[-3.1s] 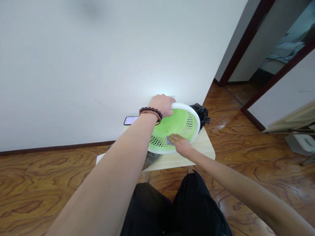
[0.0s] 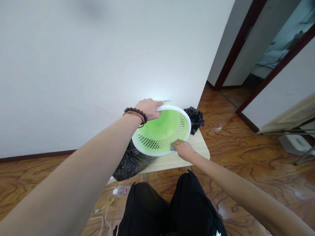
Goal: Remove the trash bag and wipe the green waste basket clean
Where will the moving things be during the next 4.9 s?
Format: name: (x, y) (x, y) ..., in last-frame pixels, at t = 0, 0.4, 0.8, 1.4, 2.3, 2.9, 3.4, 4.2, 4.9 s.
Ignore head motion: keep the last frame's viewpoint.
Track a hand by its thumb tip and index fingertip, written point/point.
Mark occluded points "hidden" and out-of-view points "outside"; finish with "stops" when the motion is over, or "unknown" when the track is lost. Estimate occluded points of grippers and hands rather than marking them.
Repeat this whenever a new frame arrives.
small grey wiping cloth: (173, 147) (170, 138) (165, 137) (166, 151) (166, 155) (161, 140) (167, 152) (164, 152) (166, 140)
left hand: (163, 112)/(163, 107) (164, 110)/(163, 105) (163, 113)/(168, 109) stops
right hand: (177, 148)/(172, 146) (176, 140)/(171, 140) (168, 137)/(164, 135) (173, 152)/(164, 148) (173, 156)/(164, 152) (166, 141)/(161, 138) (173, 152)/(165, 148) (170, 154)/(163, 149) (169, 142)/(166, 139)

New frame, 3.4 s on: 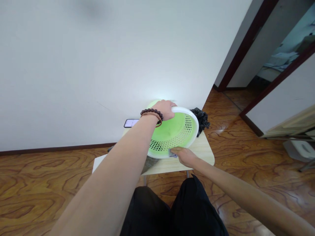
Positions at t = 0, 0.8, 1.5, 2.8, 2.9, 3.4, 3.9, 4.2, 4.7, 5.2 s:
small grey wiping cloth: (172, 153) (169, 153) (171, 141) (167, 153) (170, 140) (162, 142) (168, 142) (166, 137) (166, 156) (166, 138)
right hand: (179, 154)/(170, 150) (175, 156)/(168, 151) (174, 143)/(171, 140) (173, 153)/(167, 148) (176, 144)/(171, 139) (168, 144)/(164, 139) (175, 144)/(168, 139) (170, 137)/(166, 134) (173, 158)/(165, 152) (170, 139)/(166, 135)

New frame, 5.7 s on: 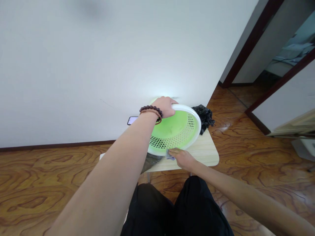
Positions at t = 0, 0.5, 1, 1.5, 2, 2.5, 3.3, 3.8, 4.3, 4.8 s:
small grey wiping cloth: (169, 155) (166, 139) (171, 149) (168, 143) (169, 137) (164, 152) (167, 144) (171, 132) (162, 151) (173, 136)
right hand: (177, 156)/(168, 151) (172, 141)/(167, 136) (178, 150)/(169, 145) (172, 147)/(168, 141) (176, 141)/(170, 135) (171, 156)/(162, 148) (171, 147)/(166, 141) (175, 136)/(171, 131) (169, 156)/(163, 147) (176, 137)/(173, 133)

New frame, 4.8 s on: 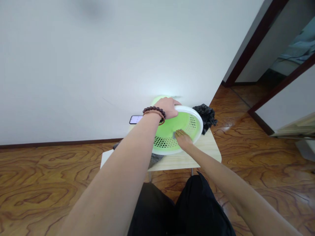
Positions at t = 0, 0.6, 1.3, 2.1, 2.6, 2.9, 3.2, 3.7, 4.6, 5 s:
green waste basket: (176, 128) (176, 128) (177, 128) (177, 129) (175, 130) (177, 124) (176, 125) (184, 128) (177, 131) (178, 129)
small grey wiping cloth: (175, 135) (169, 147) (172, 146) (169, 142) (178, 146) (184, 133) (181, 133) (186, 125) (182, 131) (176, 137)
left hand: (174, 113)/(181, 107) (175, 113)/(181, 106) (175, 114)/(182, 107) (174, 114)/(181, 106) (184, 110)/(181, 104) (170, 101)/(173, 93) (177, 100)/(171, 97) (176, 105)/(173, 106) (177, 111)/(181, 108) (190, 113)/(183, 109)
right hand: (178, 136)/(175, 132) (176, 149)/(169, 143) (178, 149)/(171, 144) (175, 145)/(169, 139) (185, 148)/(178, 142) (192, 136)/(185, 131) (187, 135)/(182, 133) (194, 129)/(187, 124) (189, 133)/(184, 131) (182, 137)/(179, 136)

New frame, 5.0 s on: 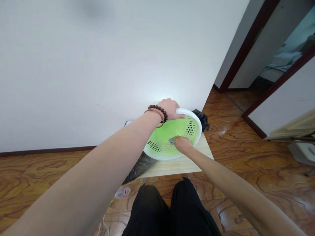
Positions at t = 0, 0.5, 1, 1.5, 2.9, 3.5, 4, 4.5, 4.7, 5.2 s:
small grey wiping cloth: (171, 141) (172, 138) (180, 139) (173, 145) (168, 136) (169, 159) (170, 142) (167, 139) (175, 136) (179, 136)
left hand: (184, 117)/(177, 113) (186, 118)/(182, 111) (178, 107)/(188, 99) (176, 107)/(184, 98) (172, 111)/(175, 109) (174, 112)/(177, 109) (176, 112)/(179, 108) (175, 112)/(177, 110) (174, 113)/(177, 110) (175, 112)/(174, 110)
right hand: (177, 141)/(175, 141) (176, 140)/(173, 140) (185, 140)/(181, 139) (179, 147)/(174, 145) (174, 139)/(168, 136) (177, 157)/(166, 154) (174, 145)/(170, 142) (173, 142)/(167, 138) (177, 137)/(174, 134) (182, 137)/(180, 136)

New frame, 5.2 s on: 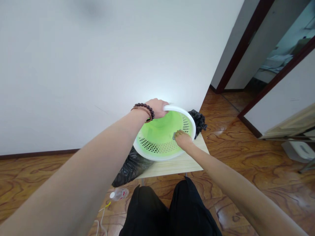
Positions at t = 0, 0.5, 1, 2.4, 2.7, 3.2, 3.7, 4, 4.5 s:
small grey wiping cloth: (175, 136) (160, 153) (170, 136) (163, 146) (168, 146) (167, 152) (157, 154) (169, 137) (165, 150)
right hand: (177, 137)/(175, 136) (168, 156)/(160, 150) (172, 137)/(170, 135) (168, 149)/(163, 145) (171, 150)/(168, 144) (172, 157)/(167, 150) (164, 155)/(155, 150) (171, 139)/(168, 135) (170, 155)/(165, 148)

